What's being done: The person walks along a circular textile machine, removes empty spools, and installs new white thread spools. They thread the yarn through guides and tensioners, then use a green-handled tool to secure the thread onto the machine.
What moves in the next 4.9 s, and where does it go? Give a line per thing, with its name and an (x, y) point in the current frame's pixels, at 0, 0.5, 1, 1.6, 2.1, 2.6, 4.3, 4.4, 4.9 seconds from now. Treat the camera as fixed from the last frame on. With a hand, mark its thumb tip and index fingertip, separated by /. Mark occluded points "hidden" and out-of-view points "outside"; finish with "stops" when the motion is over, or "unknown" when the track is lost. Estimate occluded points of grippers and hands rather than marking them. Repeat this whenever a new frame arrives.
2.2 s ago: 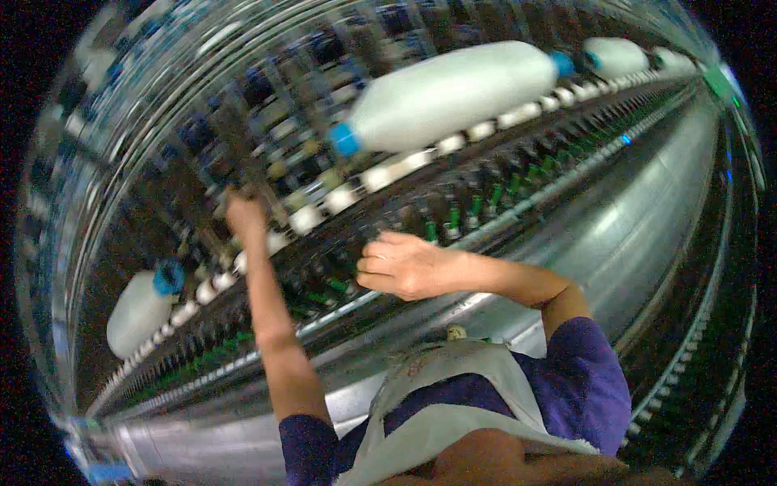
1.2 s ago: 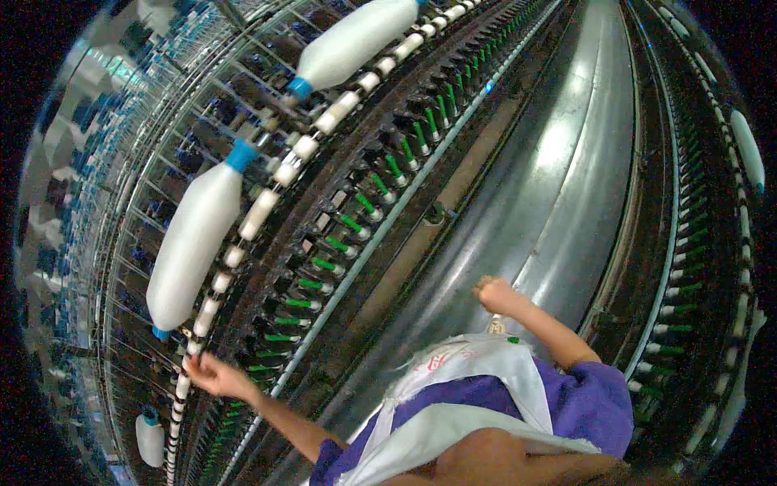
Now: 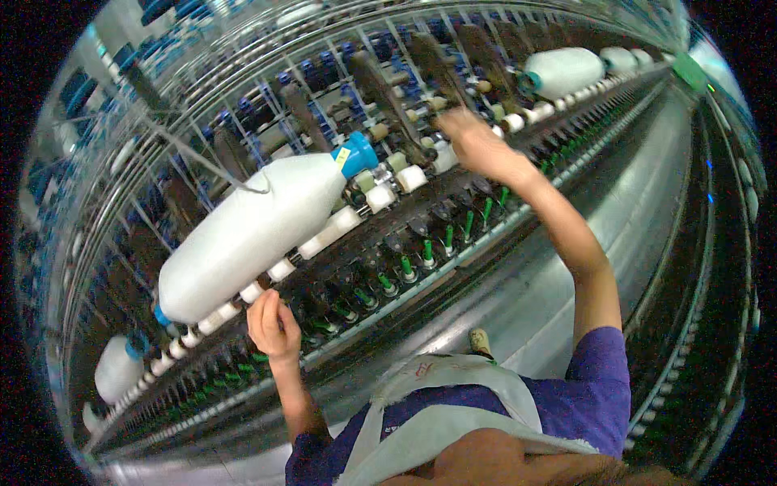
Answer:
slim white roving bobbin with blue ends: hidden hidden hidden hidden hidden hidden hidden (137, 46) (277, 198)
white roving strand: (206, 162) (206, 162) (206, 162) (135, 239) (159, 268) (179, 220) (173, 235) (176, 250) hidden
left hand: (277, 300)/(273, 293) (275, 293)/(259, 280) (270, 223)/(240, 200) (86, 205)/(89, 181) (118, 230)/(117, 207) (182, 143)/(185, 133) (155, 219)/(153, 210) (158, 242)/(157, 229) (241, 307)/(215, 245)
right hand: (459, 138)/(442, 124) (374, 63)/(372, 64) (385, 101)/(376, 84) (300, 236)/(254, 204) (274, 196)/(266, 184) (249, 155)/(245, 155) unknown

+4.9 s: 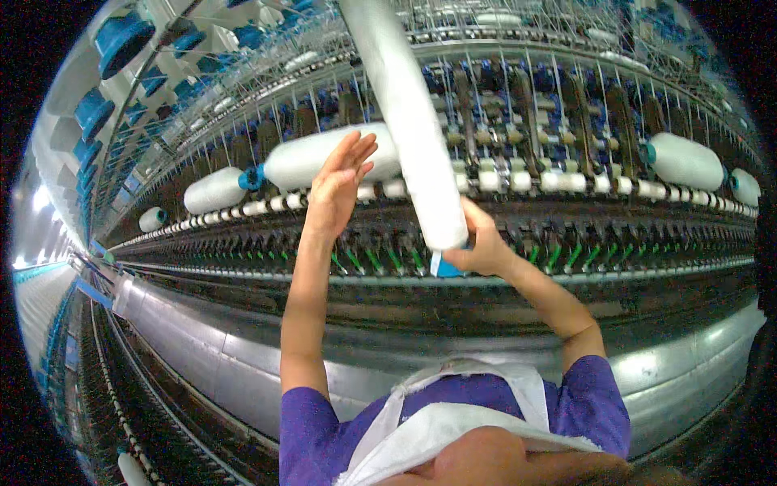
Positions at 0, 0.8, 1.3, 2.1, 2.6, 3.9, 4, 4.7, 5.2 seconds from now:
slim white roving bobbin with blue ends: (410, 122) (540, 313) (427, 367) (421, 353) (429, 349) (450, 356) (452, 353) (467, 354) (453, 351)
left hand: (351, 167)/(358, 130) (566, 332)/(533, 281) (359, 369)/(382, 331) (400, 332)/(376, 330) (423, 332)/(404, 328) (430, 333)/(411, 331) (440, 331)/(419, 328) (421, 335)/(426, 329) (421, 335)/(412, 328)
right hand: (440, 251)/(434, 192) (575, 371)/(584, 358) (546, 394)/(548, 388) (550, 370)/(550, 361) (505, 377)/(508, 370) (552, 370)/(554, 363) (532, 377)/(535, 367) (562, 347)/(557, 345) (545, 411)/(544, 411)

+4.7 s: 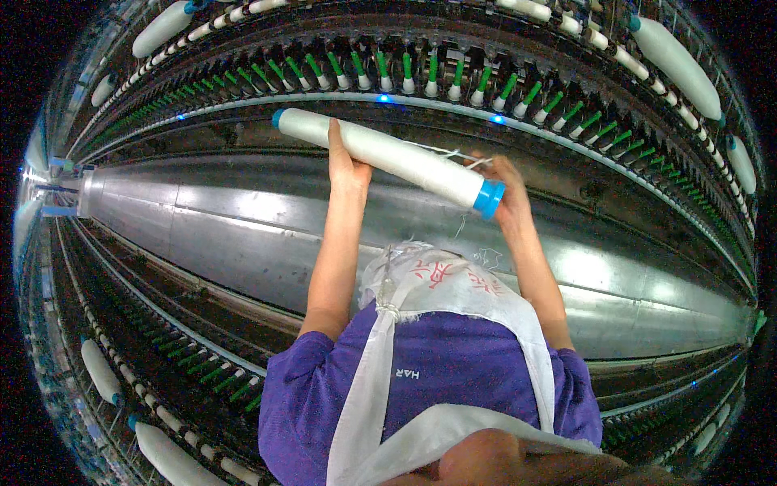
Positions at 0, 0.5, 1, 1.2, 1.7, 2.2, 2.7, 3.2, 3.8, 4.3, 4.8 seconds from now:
slim white roving bobbin with blue ends: (384, 153) (369, 146) (351, 152) (345, 153) (370, 155) (356, 150) (386, 124) (388, 57) hidden hidden hidden
left hand: (331, 122)/(344, 123) (330, 120)/(328, 121) (305, 127)/(309, 126) (302, 128)/(314, 124) (330, 123)/(360, 119) (332, 121)/(328, 116) (367, 95)/(357, 89) (387, 42)/(372, 33) outside outside unknown
right hand: (493, 165)/(487, 162) (464, 233)/(464, 234) (565, 213)/(563, 215) (538, 240)/(541, 238) (432, 200)/(436, 193) (502, 247)/(503, 235) (453, 224)/(459, 188) (438, 179)/(452, 142) outside unknown

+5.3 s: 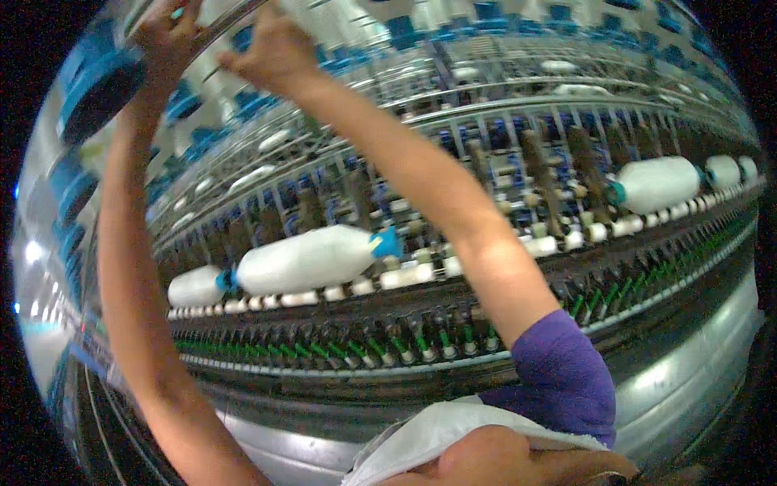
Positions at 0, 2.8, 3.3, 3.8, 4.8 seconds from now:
white roving strand: hidden (259, 198) (344, 191) (357, 163) (357, 171)
left hand: (187, 18)/outside (249, 204)/(237, 188) (341, 157)/(353, 149) (370, 137)/(381, 124) (378, 146)/(377, 132)
right hand: (219, 62)/(260, 16) (317, 28)/(275, 60) unknown

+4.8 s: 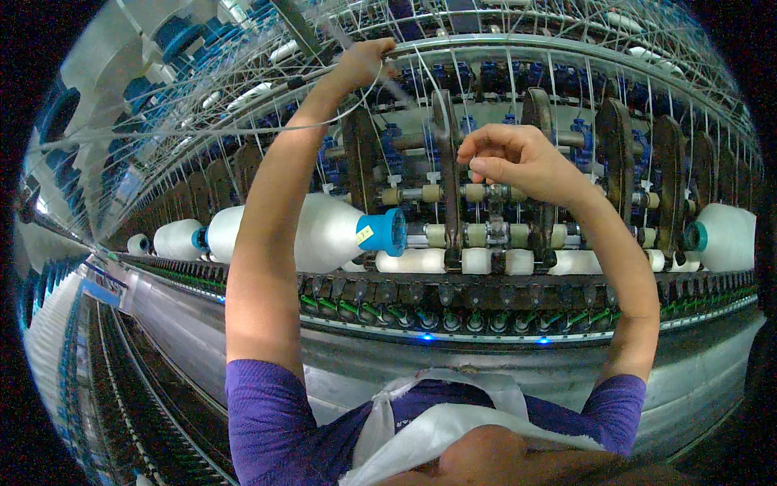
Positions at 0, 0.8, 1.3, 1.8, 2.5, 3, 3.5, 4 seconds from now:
white roving strand: (362, 100) (360, 99) (340, 82) (364, 69) (392, 73) (377, 95) (344, 114) (358, 112)
left hand: (393, 68)/(393, 49) (388, 64)/(387, 25) (383, 69)/(389, 36) (377, 108)/(369, 86) (404, 79)/(407, 88) (374, 120)/(371, 127) (325, 102)/(334, 100) (358, 116)/(348, 141)
right hand: (474, 167)/(463, 160) (464, 136)/(459, 125) (350, 71)/(349, 69) (348, 20)/(361, 20) (363, 52)/(382, 40) (402, 176)/(390, 167) (358, 125)/(355, 119) (363, 130)/(357, 123)

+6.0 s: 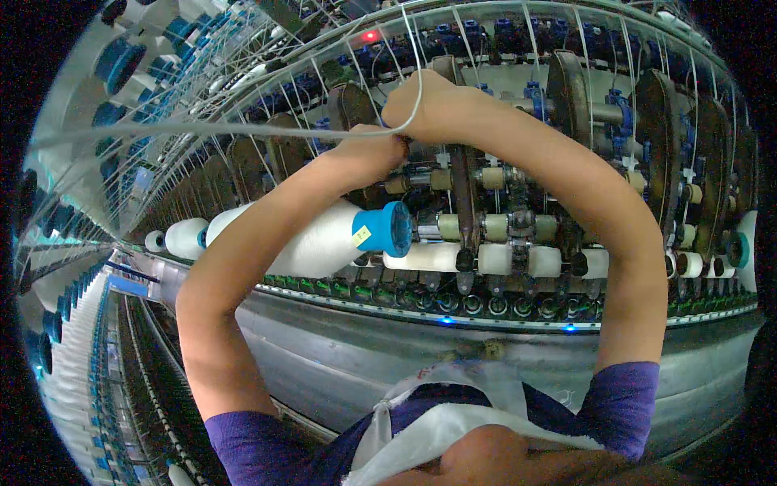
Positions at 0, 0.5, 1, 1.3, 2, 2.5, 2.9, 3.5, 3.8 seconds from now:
white roving strand: (386, 115) (377, 117) (365, 121) (361, 121) (361, 132) (356, 126) (352, 118) stops
left hand: (387, 153)/(389, 154) (370, 163)/(377, 160) (353, 168)/(356, 159) (343, 168)/(347, 159) (344, 165)/(347, 155) (335, 140)/(335, 136) (334, 138)/(336, 133) (351, 142)/(348, 129) (331, 133)/(327, 124)
right hand: (412, 126)/(410, 124) (408, 125)/(406, 125) (390, 127)/(389, 127) (386, 134)/(385, 132) (400, 156)/(394, 152) (405, 158)/(404, 155) (362, 146)/(371, 145) (360, 139)/(364, 141) (363, 135)/(371, 139)

